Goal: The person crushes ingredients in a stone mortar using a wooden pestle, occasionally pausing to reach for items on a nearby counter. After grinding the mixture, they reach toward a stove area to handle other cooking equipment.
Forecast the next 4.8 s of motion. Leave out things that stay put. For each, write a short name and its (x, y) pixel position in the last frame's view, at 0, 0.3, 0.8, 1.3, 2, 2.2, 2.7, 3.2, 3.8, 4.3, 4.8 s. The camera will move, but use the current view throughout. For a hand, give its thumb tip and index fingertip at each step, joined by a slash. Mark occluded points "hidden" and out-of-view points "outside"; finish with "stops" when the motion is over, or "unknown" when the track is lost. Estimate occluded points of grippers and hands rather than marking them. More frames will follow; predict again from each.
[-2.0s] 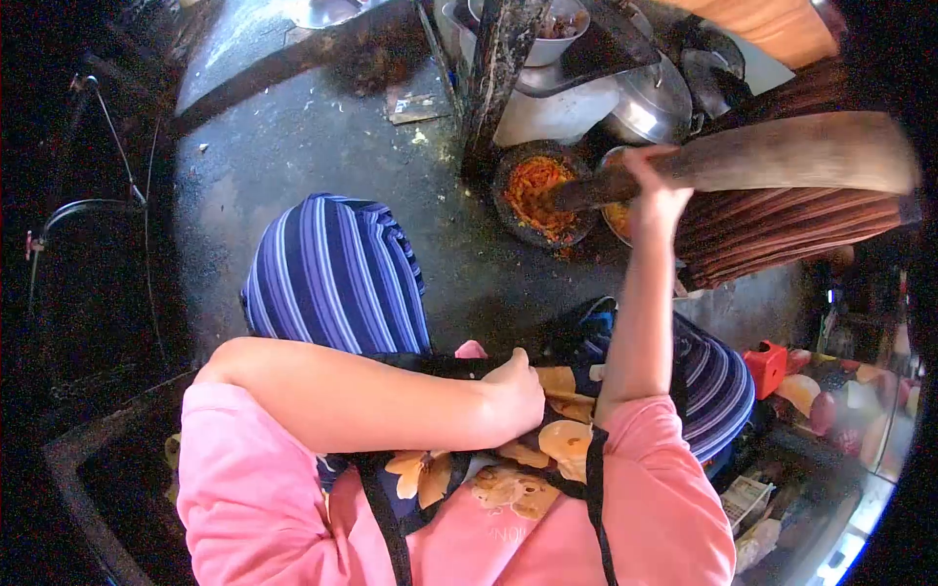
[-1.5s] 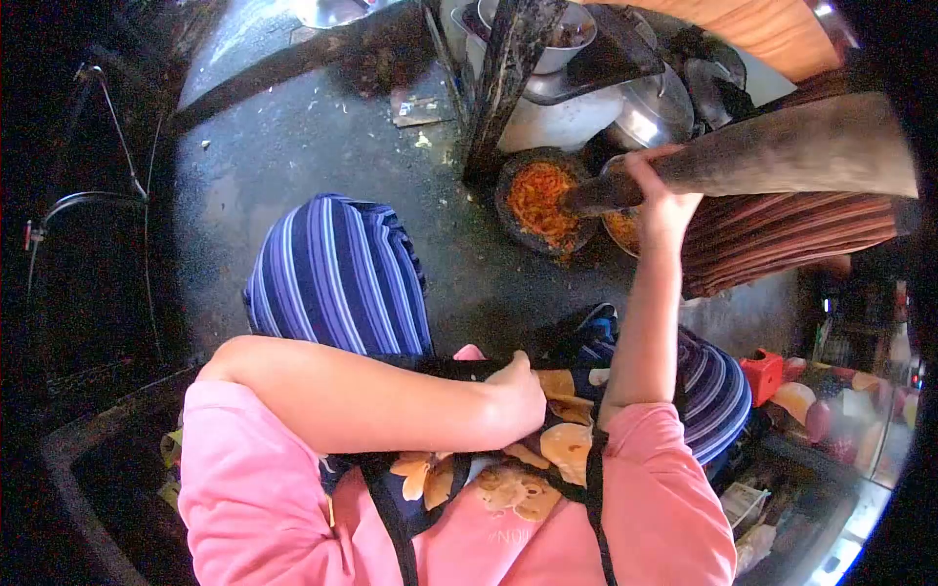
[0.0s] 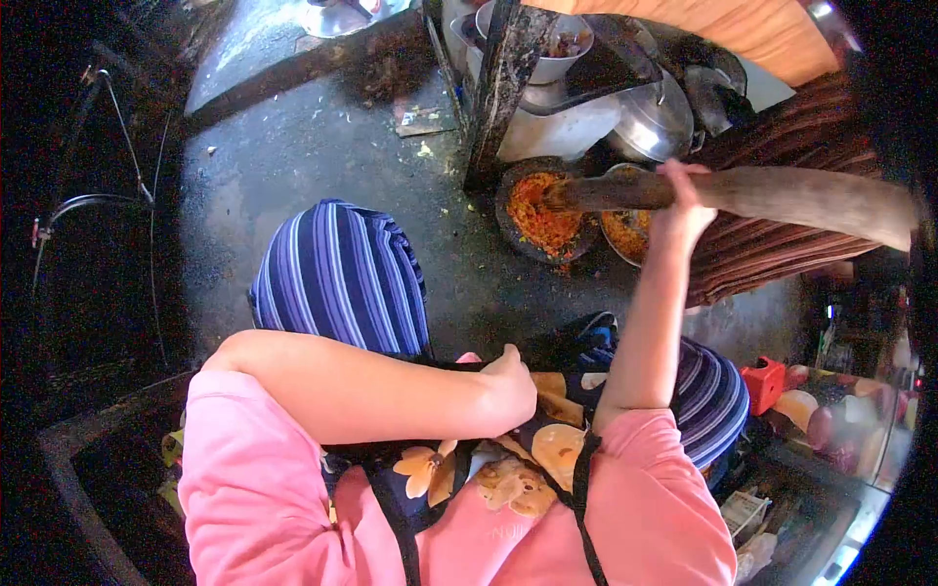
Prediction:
long wooden pestle: (736, 192) (702, 216) (724, 200) (728, 186) (675, 178) (718, 154) (724, 163) (736, 187) (686, 170) (711, 178) (701, 175)
left hand: (491, 413)/(495, 403) (494, 420)/(498, 409) (494, 420)/(498, 407) (491, 424)/(494, 411) (488, 418)/(496, 407) (489, 423)/(496, 411) (490, 419)/(493, 409) (489, 417)/(496, 405) (668, 505)/(663, 471) (618, 555)/(613, 508) (595, 547)/(588, 502)
right hand: (671, 164)/(680, 167) (650, 187)/(660, 189) (661, 172)/(670, 176) (662, 167)/(671, 167) (588, 194)/(607, 181) (606, 169)/(629, 162) (617, 165)/(641, 158) (652, 161)/(666, 161) (619, 165)/(631, 161) (624, 176)/(638, 171) (606, 178)/(631, 161)

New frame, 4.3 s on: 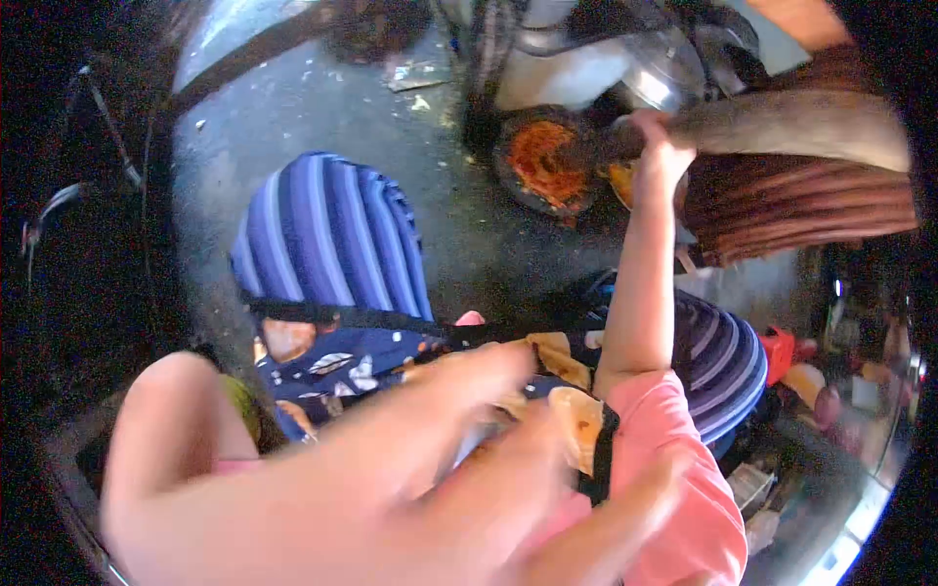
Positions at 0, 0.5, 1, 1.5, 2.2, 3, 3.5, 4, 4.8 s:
long wooden pestle: (733, 126) (721, 121) (680, 158) (685, 157) (749, 105) (674, 160) (684, 162) (743, 150) (697, 154)
left hand: (630, 577)/(630, 522) (603, 566)/(598, 514) (541, 572)/(537, 525) outside/(556, 561) (592, 490)/(598, 458) unknown
right hand: (635, 119)/(651, 114) (615, 119)/(643, 104) (589, 133)/(606, 128) (588, 133)/(608, 126) (646, 100)/(667, 99) (609, 140)/(622, 146) (621, 142)/(634, 147) (645, 129)/(662, 138) (608, 128)/(628, 127)

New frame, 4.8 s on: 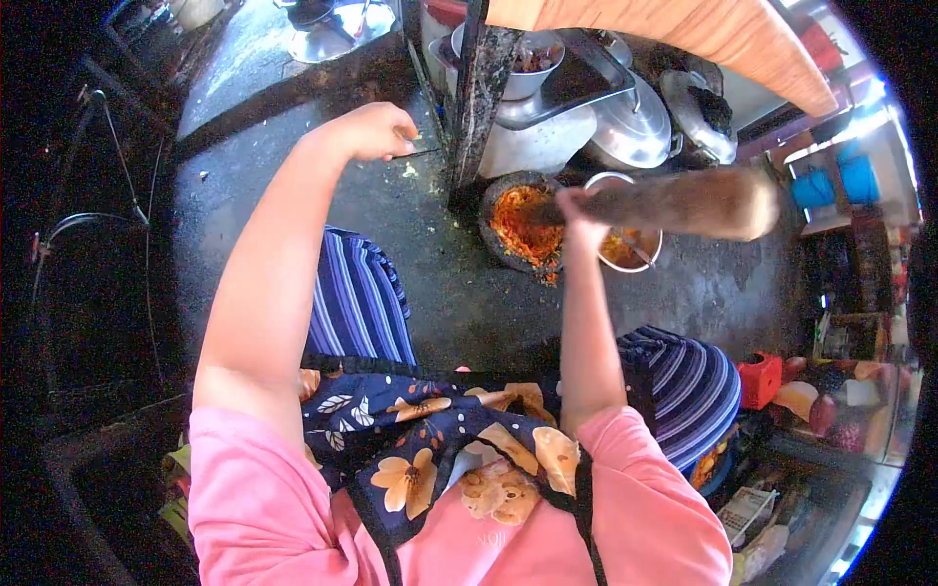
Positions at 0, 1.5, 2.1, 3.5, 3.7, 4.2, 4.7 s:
long wooden pestle: (651, 205) (646, 241) (668, 228) (690, 225) (681, 211) (676, 201) (641, 240)
left hand: (408, 153)/(411, 139) (471, 156)/(472, 145) (484, 154)/(489, 144) (453, 152)/(456, 149) (441, 149)/(445, 145) (436, 150)/(438, 146) (435, 158)/(434, 152)
right hand: (571, 192)/(588, 189) (594, 225)/(604, 232) (603, 214)/(615, 222) (594, 199)/(603, 208) (585, 198)/(603, 201) (586, 201)/(610, 195) (566, 203)/(597, 200)

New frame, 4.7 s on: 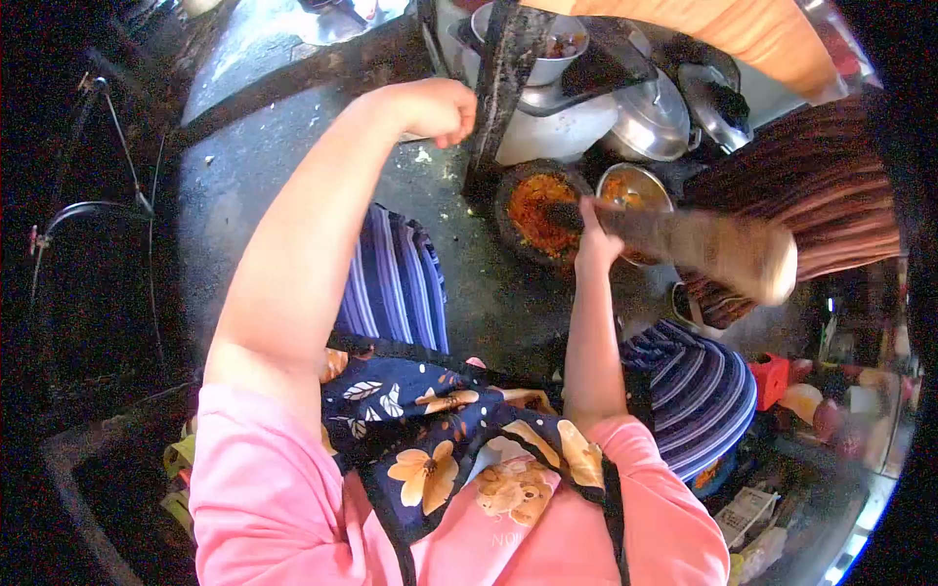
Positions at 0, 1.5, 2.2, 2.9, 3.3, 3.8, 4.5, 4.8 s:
long wooden pestle: (668, 236) (675, 246) (740, 192) (672, 246) (667, 240) (675, 225) (726, 198) (668, 237)
left hand: (458, 141)/(457, 135) (472, 156)/(465, 147) outside outside/(383, 574) outside/(397, 578) (519, 534)/(508, 542) (481, 529)/(488, 530) (423, 475)/(435, 473)
right hand: (592, 194)/(625, 192) (617, 205)/(631, 204) (633, 183)/(656, 175) (597, 207)/(617, 202) (596, 197)/(613, 197) (588, 199)/(607, 197) (627, 181)/(652, 177) (584, 202)/(606, 196)

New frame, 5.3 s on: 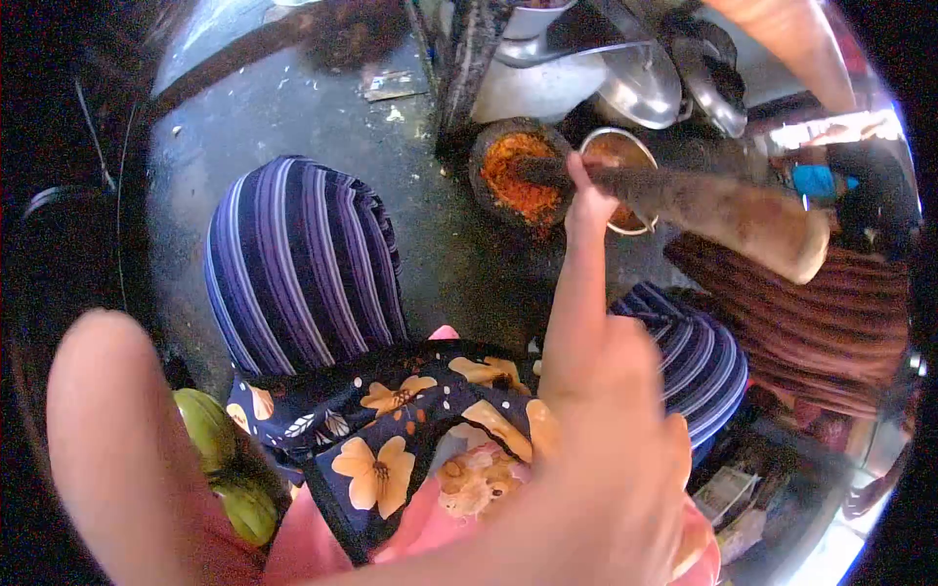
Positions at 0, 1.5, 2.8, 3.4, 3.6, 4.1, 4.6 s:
long wooden pestle: (671, 196) (684, 178) (657, 179) (660, 195) (723, 164) (733, 148) (729, 127)
left hand: (496, 514)/(521, 506) (474, 414)/(471, 405) (480, 397)/(482, 393) (477, 403)/(479, 398) (474, 400)/(475, 396) (476, 406)/(475, 398) (475, 409)/(472, 399)
right hand: (569, 153)/(596, 147) (580, 141)/(606, 139) (598, 151)/(623, 145) (602, 161)/(619, 163) (670, 133)/(679, 137) (647, 122)/(660, 125) (616, 113)/(632, 115)

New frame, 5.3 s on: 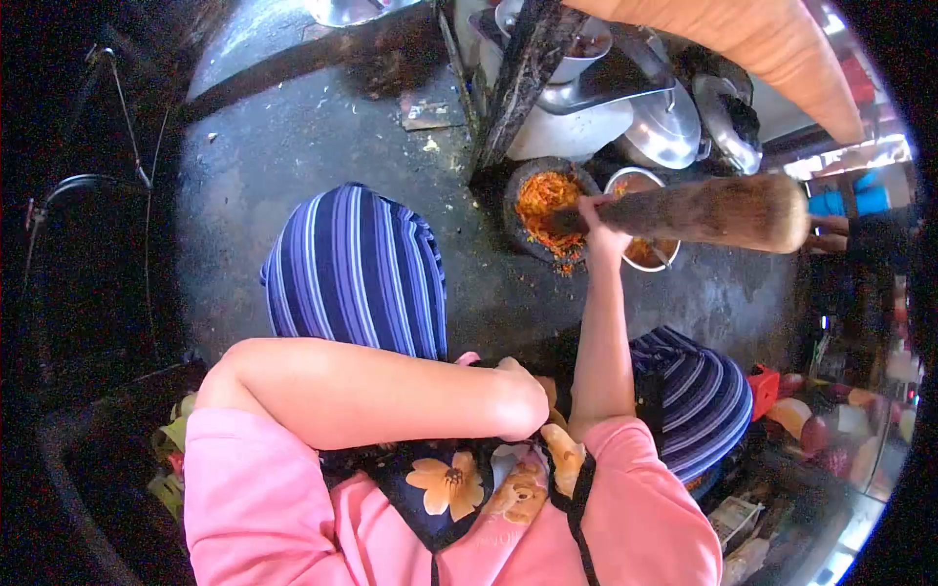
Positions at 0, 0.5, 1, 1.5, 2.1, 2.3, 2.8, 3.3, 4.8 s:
long wooden pestle: (677, 211) (695, 226) (696, 242) (699, 233) (785, 202) (705, 199) (678, 216) (679, 249) (683, 206)
left hand: (505, 429)/(503, 423) (499, 423)/(497, 417) (505, 429)/(507, 422) (508, 432)/(507, 424) (522, 419)/(524, 414) (522, 421)/(518, 415) (529, 427)/(542, 420) (535, 428)/(553, 421) (533, 424)/(532, 418)
right hand: (584, 199)/(601, 196) (609, 192)/(640, 187) (624, 202)/(637, 206) (632, 203)/(657, 197) (675, 179)/(687, 187) (629, 193)/(638, 199) (619, 195)/(628, 201) (616, 201)/(629, 205) (588, 202)/(606, 199)

